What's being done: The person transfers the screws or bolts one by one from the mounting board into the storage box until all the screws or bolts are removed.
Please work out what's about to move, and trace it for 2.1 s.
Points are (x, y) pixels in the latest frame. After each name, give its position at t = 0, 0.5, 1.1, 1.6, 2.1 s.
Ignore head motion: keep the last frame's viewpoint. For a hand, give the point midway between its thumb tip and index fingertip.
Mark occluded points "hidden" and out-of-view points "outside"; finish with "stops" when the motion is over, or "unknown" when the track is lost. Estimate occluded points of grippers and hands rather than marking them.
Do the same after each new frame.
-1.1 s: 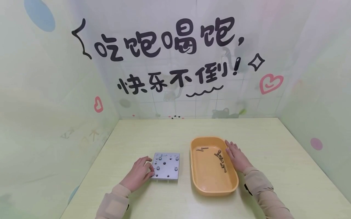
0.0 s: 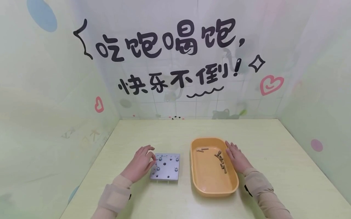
small metal screw: (156, 162) (174, 153) (196, 145) (205, 146) (210, 150)
left hand: (150, 162) (168, 151) (190, 144) (200, 144) (205, 147)

